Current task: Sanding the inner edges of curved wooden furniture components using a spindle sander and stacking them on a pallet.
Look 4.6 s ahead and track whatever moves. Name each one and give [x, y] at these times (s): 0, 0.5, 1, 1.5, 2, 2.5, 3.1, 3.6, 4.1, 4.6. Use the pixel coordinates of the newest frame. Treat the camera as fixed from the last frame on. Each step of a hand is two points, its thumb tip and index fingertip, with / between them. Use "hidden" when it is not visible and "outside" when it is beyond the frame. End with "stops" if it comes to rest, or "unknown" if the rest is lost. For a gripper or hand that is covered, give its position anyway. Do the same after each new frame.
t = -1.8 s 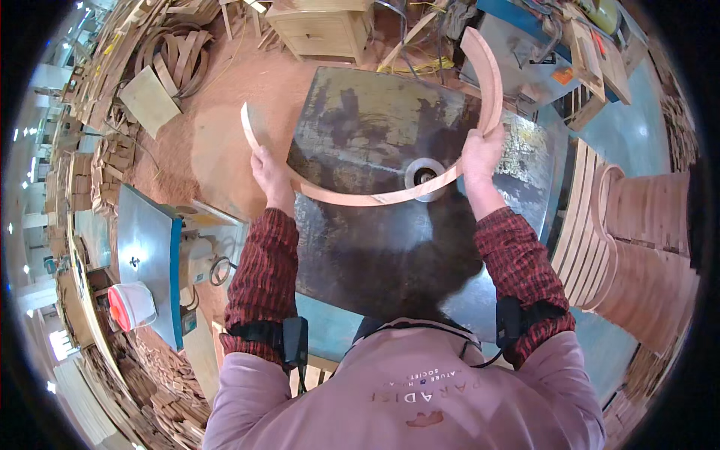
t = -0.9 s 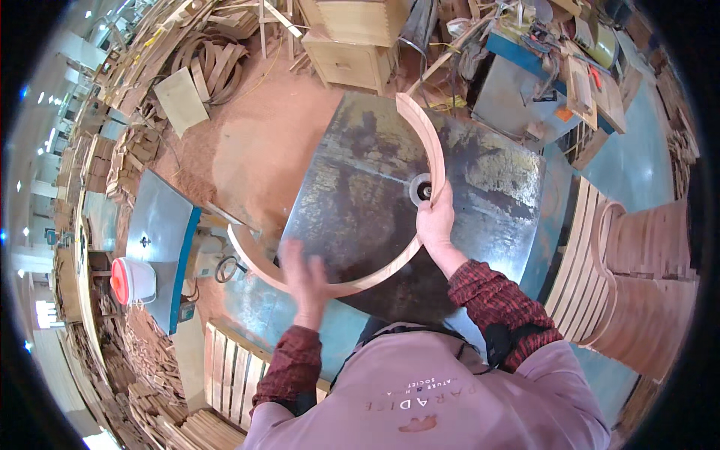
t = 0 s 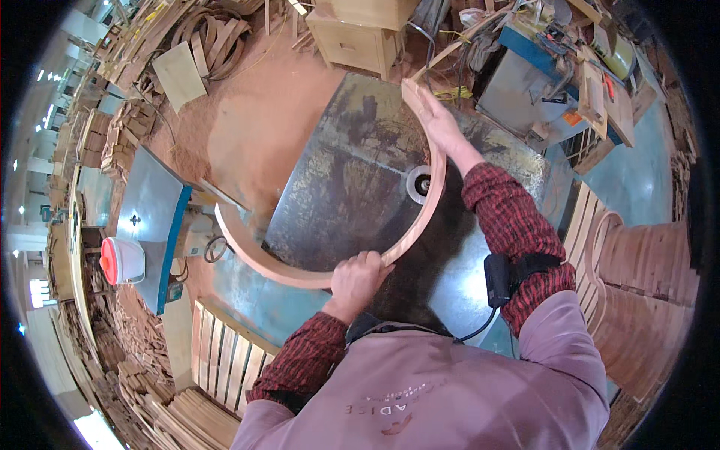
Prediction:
curved wooden arc piece: [377, 264] [358, 286] [343, 319] [337, 333] [326, 339] [292, 261] [386, 269] [488, 272] [546, 198] [543, 288]
left hand: [389, 269]/[373, 269] [364, 296]/[350, 292] [350, 321]/[342, 318] [347, 334]/[337, 331] [339, 340]/[323, 336] [315, 346]/[292, 298] [344, 342]/[381, 235] [416, 320]/[493, 229] [543, 292]/[540, 273] [473, 234]/[493, 215]
right hand: [420, 110]/[421, 89] [429, 144]/[432, 119] [436, 193]/[441, 162] [438, 214]/[446, 183] [432, 227]/[451, 202] [370, 308]/[392, 262] [440, 327]/[468, 304] [488, 326]/[541, 333] [526, 356]/[537, 342] [490, 390]/[495, 381]

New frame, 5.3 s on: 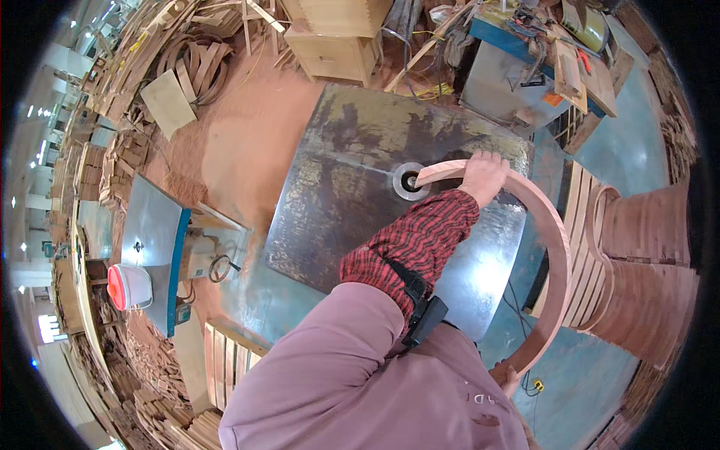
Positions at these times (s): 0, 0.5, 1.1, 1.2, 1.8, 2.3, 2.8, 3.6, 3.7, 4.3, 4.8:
curved wooden arc piece: [554, 234] [552, 233] [546, 233] [544, 230] [529, 221] [507, 215] [471, 199] [428, 184] [419, 182] [423, 184] [433, 187]
left hand: [501, 177]/[498, 169] [498, 178]/[496, 172] [478, 179]/[475, 171] [474, 179]/[470, 172] [446, 182]/[440, 170] [410, 186]/[403, 175] [360, 192]/[348, 188] [315, 211]/[305, 211] [312, 215]/[302, 215] [313, 210]/[299, 208] [329, 200]/[314, 205]
right hand: [510, 369]/[512, 361] [514, 353]/[512, 349] [516, 323]/[513, 320] [516, 320]/[513, 317] [518, 315]/[514, 312] [519, 319]/[514, 314] [521, 304]/[513, 303] [511, 273]/[507, 283] [508, 269]/[505, 275] [507, 292]/[511, 277] [511, 299]/[515, 287]

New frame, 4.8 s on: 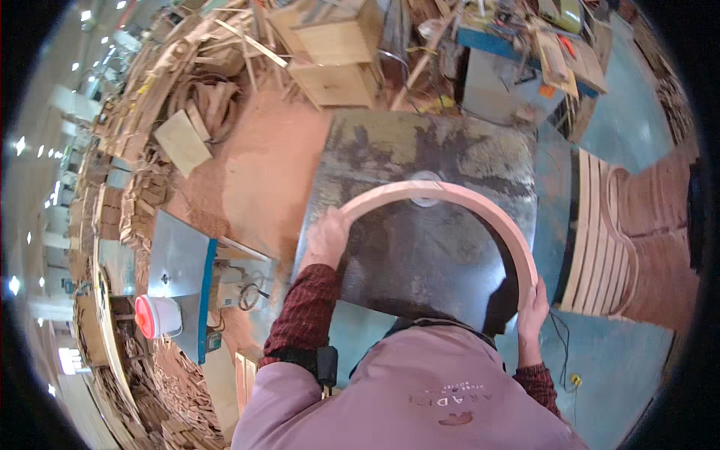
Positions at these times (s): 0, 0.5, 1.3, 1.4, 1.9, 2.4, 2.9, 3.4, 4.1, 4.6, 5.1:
curved wooden arc piece: [444, 191] [433, 190] [334, 197] [320, 201] [276, 199] [266, 187] [243, 130] [392, 81] [569, 282] [576, 301] [576, 262]
left hand: [350, 216]/[336, 222] [333, 230]/[317, 237] [285, 258]/[273, 270] [279, 259]/[267, 273] [255, 252]/[248, 262] [255, 230]/[242, 246] [264, 199]/[273, 192] [441, 162]/[449, 154] [497, 242]/[510, 224] [493, 206]/[504, 185] [503, 189]/[499, 180]
right hand: [534, 287]/[537, 276] [529, 270]/[531, 258] [466, 221]/[470, 211] [457, 217]/[461, 206] [406, 182]/[411, 174] [395, 142]/[403, 145] [337, 211]/[345, 198] [461, 251]/[450, 233] [529, 359]/[531, 354] [537, 366]/[541, 359] [548, 365]/[554, 352]

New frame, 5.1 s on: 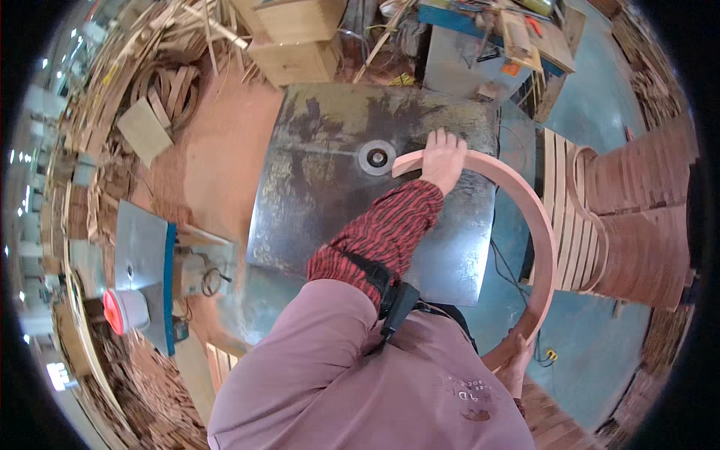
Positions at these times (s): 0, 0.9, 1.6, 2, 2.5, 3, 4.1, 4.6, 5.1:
curved wooden arc piece: [541, 231] [536, 223] [527, 232] [515, 237] [509, 238] [487, 202] [382, 158] [362, 152] [358, 153]
left hand: [460, 156]/[455, 147] [433, 139]/[429, 131] [409, 146]/[406, 136] [396, 157]/[383, 147] [387, 159]/[372, 148] [362, 165]/[354, 157] [285, 194]/[274, 193] [263, 207]/[256, 207] [286, 181]/[274, 179]
right hand: [520, 337]/[524, 324] [510, 312]/[520, 300] [506, 309]/[515, 294] [508, 296]/[504, 288] [504, 299]/[499, 288] [503, 301]/[498, 294] [479, 237]/[483, 231] [463, 210]/[464, 206] [475, 247]/[487, 230]

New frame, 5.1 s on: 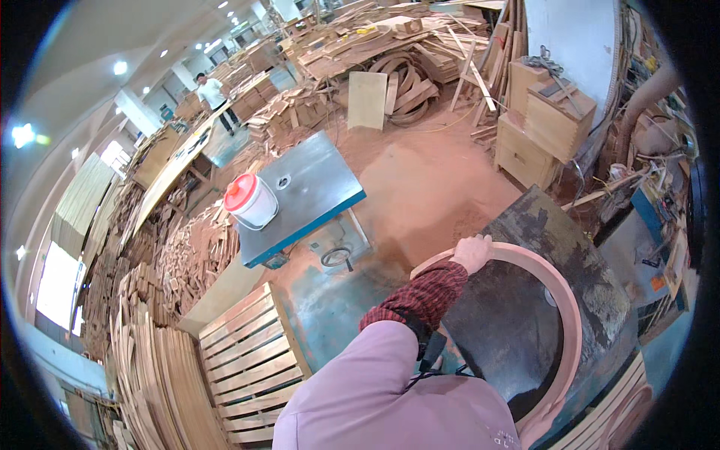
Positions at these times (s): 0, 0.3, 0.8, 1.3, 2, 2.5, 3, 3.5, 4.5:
curved wooden arc piece: [551, 279] [548, 276] [531, 260] [505, 236] [484, 187] [438, 197] [413, 243] [416, 262] [539, 276]
left hand: [490, 253]/[482, 244] [482, 255]/[473, 249] [452, 254]/[443, 251] [419, 250]/[414, 249] [415, 223]/[404, 228] [349, 253]/[340, 251] [320, 277]/[307, 269] [320, 252]/[297, 240] [523, 324]/[529, 306]
right hand: [551, 403]/[567, 397] [557, 397]/[570, 390] [570, 370]/[582, 356] [571, 326]/[580, 311] [566, 236]/[570, 222] [518, 209]/[510, 211] [486, 266]/[477, 245] [480, 266]/[472, 282] [556, 340]/[537, 342]

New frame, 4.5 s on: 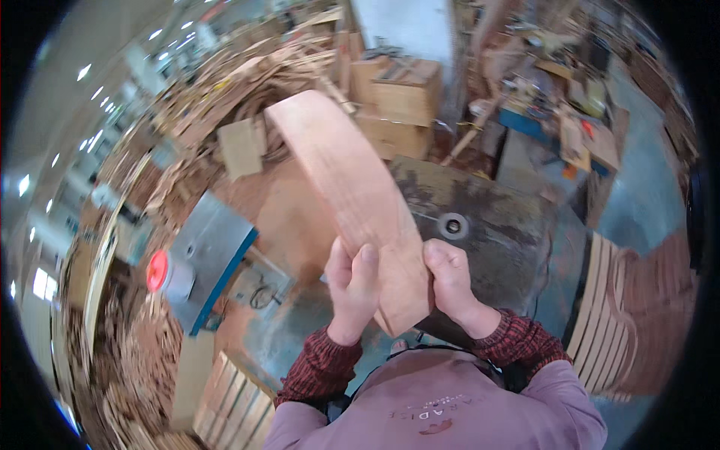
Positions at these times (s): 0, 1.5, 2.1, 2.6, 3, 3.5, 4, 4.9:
curved wooden arc piece: [366, 208] [524, 400] [554, 426] [580, 443] hidden hidden hidden hidden
left hand: [366, 246]/[368, 233] [529, 412]/[534, 407] [572, 390]/[593, 377] [607, 366]/[602, 367] [626, 398]/[624, 396] unknown
right hand: [425, 250]/[412, 260] [553, 400]/[553, 401] [573, 446]/outside unknown

